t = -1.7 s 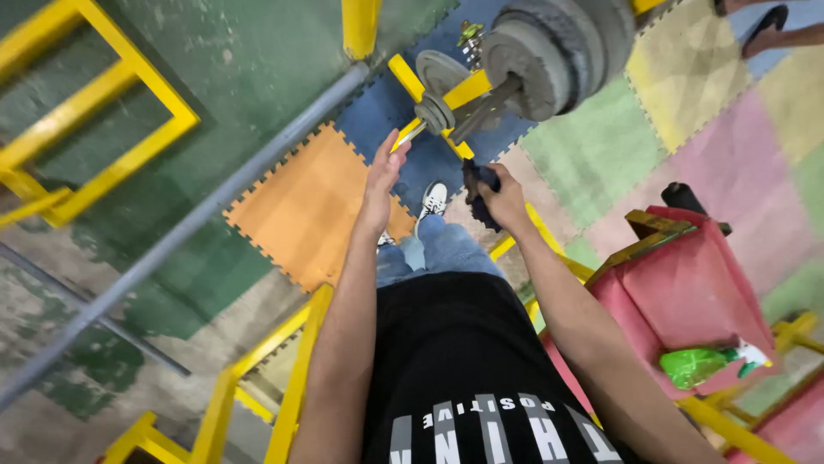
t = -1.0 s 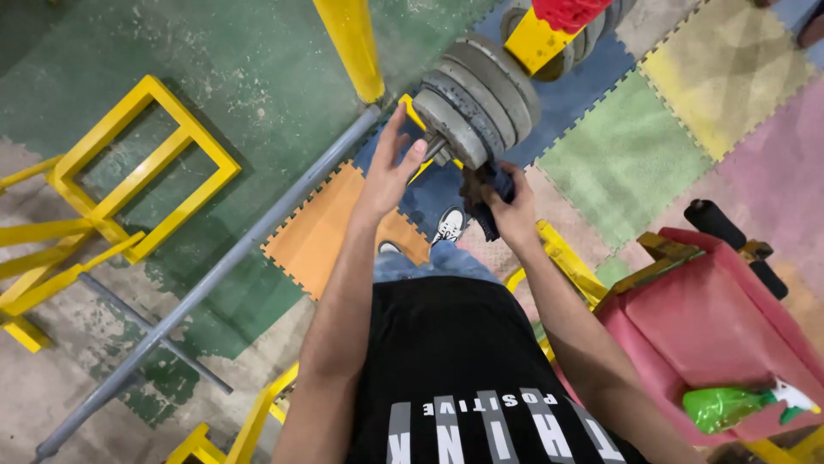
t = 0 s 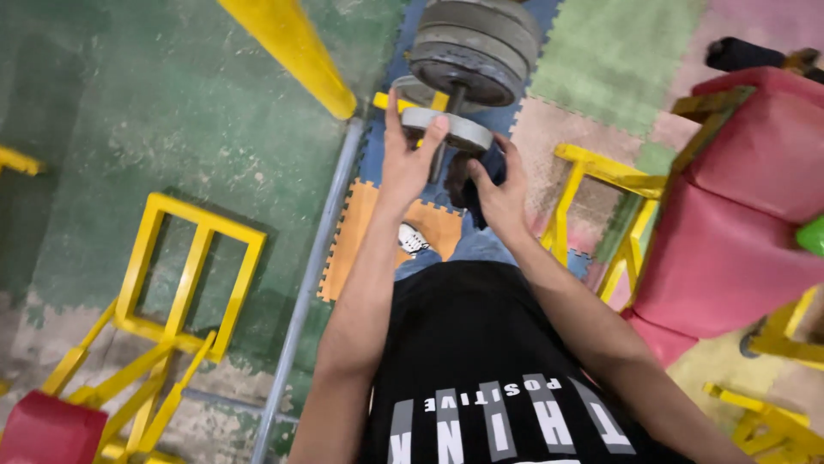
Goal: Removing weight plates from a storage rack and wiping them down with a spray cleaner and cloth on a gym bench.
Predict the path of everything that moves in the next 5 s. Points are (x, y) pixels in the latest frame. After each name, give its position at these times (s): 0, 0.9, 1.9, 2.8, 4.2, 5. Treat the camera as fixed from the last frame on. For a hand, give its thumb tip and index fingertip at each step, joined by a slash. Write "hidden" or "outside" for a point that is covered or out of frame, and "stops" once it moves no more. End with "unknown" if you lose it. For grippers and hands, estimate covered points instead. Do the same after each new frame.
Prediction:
dark blue cloth: (474, 180) (476, 206) (397, 218) (406, 213) (516, 122) (475, 187)
small light gray weight plate: (447, 129) (424, 191) (382, 219) (387, 202) stops
dark blue-gray weight plate: (463, 73) (463, 73) hidden hidden (454, 77) (419, 168)
left hand: (441, 122)/(395, 88) (393, 187)/(398, 172) (388, 241)/(388, 241) (392, 230)/(390, 231) (445, 74)/(397, 37) (404, 165)/(372, 150)
right hand: (472, 165)/(492, 138) (456, 212)/(459, 185) (385, 219)/(388, 211) (398, 212)/(394, 198) (506, 115)/(522, 82) (456, 188)/(459, 173)

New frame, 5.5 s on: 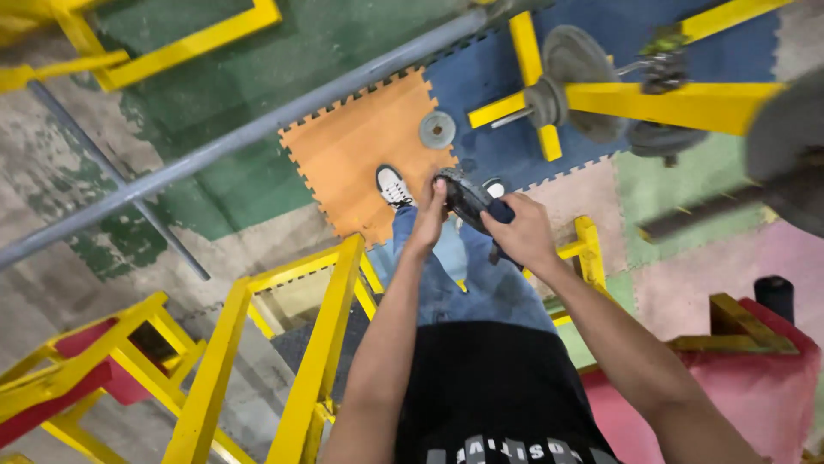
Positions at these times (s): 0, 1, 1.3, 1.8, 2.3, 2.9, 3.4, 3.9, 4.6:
dark blue cloth: (501, 222) (454, 176) (466, 198) (472, 179) (555, 200) (756, 256) (723, 273) (583, 298) (452, 190)
dark blue-gray weight plate: (463, 202) (439, 167) stops
gray weight plate: (796, 157) (796, 157) (796, 157) (796, 157) (796, 157) (774, 159) (728, 182) (552, 224) (440, 173)
left hand: (440, 182)/(437, 170) (429, 170)/(427, 175) (439, 175)/(433, 176) (443, 169)/(435, 168) (505, 147)/(497, 127) outside outside/(822, 71) (563, 199)/(542, 169) (426, 186)/(420, 186)
right hand: (484, 215)/(499, 208) (446, 168)/(452, 165) (459, 181)/(465, 178) (464, 170)/(475, 159) (551, 185)/(555, 173) (746, 245)/(812, 246) (723, 253)/(757, 245) (573, 280)/(591, 264) (447, 177)/(453, 175)

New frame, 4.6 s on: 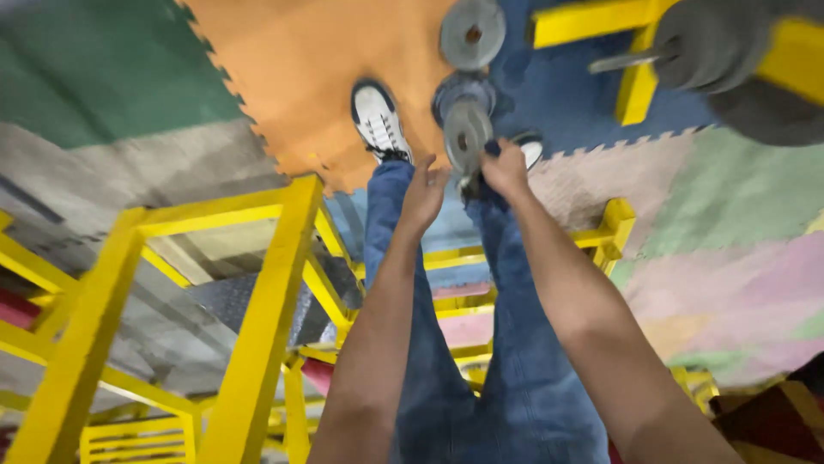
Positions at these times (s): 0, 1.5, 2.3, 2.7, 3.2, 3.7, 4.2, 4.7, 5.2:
dark blue cloth: (483, 174) (687, 423) outside outside outside outside (540, 337) (489, 146) (484, 150)
gray weight plate: (467, 135) (456, 97) (456, 97) (456, 97) (456, 97) (456, 97) (456, 97) (456, 97) hidden
gray weight plate: hidden hidden hidden hidden hidden outside (473, 244) (463, 131) (460, 116)
left hand: (446, 168)/(432, 157) (501, 267)/(486, 181) unknown
right hand: (481, 152)/(489, 148) (723, 409)/(737, 365) outside unknown

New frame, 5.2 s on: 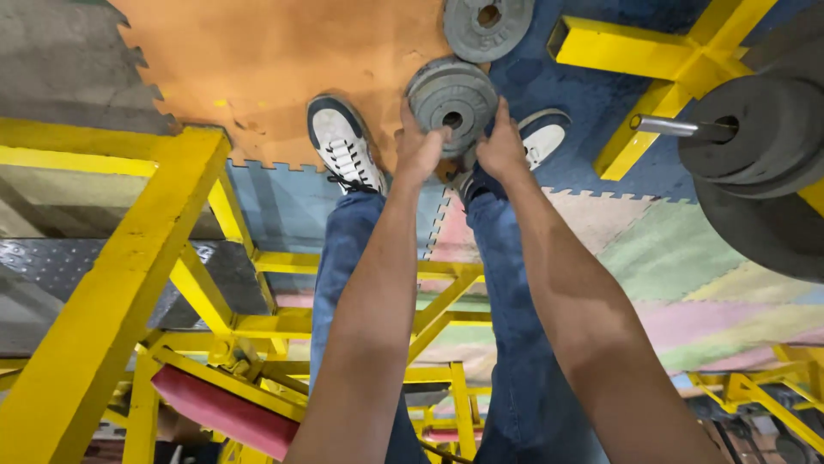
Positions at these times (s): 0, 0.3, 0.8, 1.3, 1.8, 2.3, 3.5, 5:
dark blue cloth: (474, 168) (479, 168) outside outside hidden hidden hidden (504, 150)
gray weight plate: (452, 113) (458, 94) (458, 94) (458, 94) (458, 94) (458, 94) (458, 94) hidden
left hand: (447, 135)/(398, 96) (485, 163)/(432, 121) (566, 453)/(495, 311) unknown
right hand: (481, 137)/(508, 96) (478, 159)/(497, 117) outside/(739, 448) outside unknown

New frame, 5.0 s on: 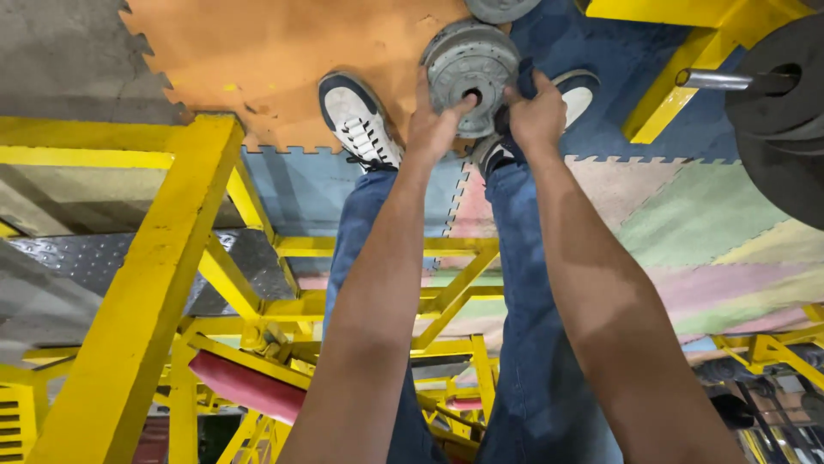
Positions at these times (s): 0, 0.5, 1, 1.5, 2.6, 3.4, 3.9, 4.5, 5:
dark blue cloth: (518, 106) (510, 108) (692, 384) hidden hidden hidden hidden hidden hidden
gray weight plate: (471, 85) (471, 60) stops
left hand: (470, 102)/(415, 71) (490, 133)/(420, 88) (596, 338)/(469, 212) unknown
right hand: (503, 93)/(535, 74) (524, 119)/(532, 81) (791, 396)/(789, 290) unknown

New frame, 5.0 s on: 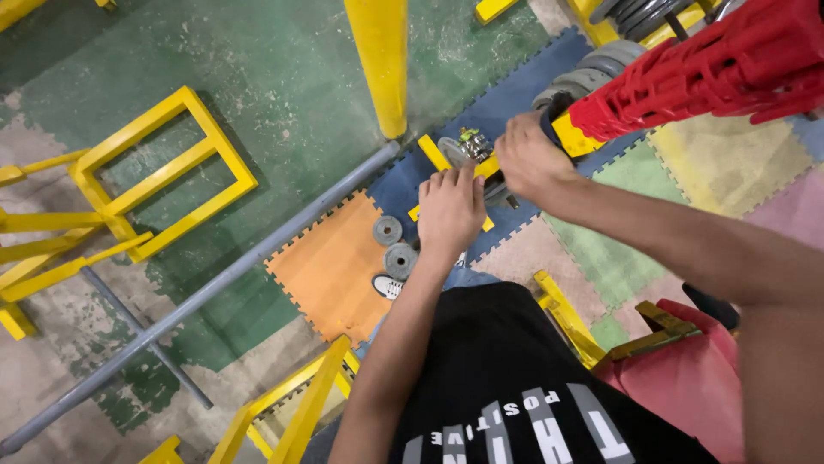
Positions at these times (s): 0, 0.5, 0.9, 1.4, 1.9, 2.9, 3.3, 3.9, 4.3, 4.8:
dark blue cloth: (554, 119) (546, 168) (572, 183) (505, 184) (505, 177) (523, 210) (500, 163) (523, 149) (518, 149) (430, 208)
left hand: (481, 179)/(471, 162) (487, 176)/(475, 163) (498, 174)/(483, 163) (503, 169)/(487, 165) (501, 166)/(485, 159) (476, 166)/(473, 155) (451, 189)/(435, 177) (455, 180)/(429, 177) (484, 199)/(445, 182) (405, 243)/(389, 211)
right hand: (515, 161)/(523, 137) (541, 192)/(525, 182) (568, 193)/(598, 161) (500, 190)/(525, 168) (523, 155)/(513, 144) (539, 199)/(524, 184) (493, 198)/(474, 184) (509, 177)/(500, 150) (506, 182)/(499, 154) (437, 220)/(434, 202)

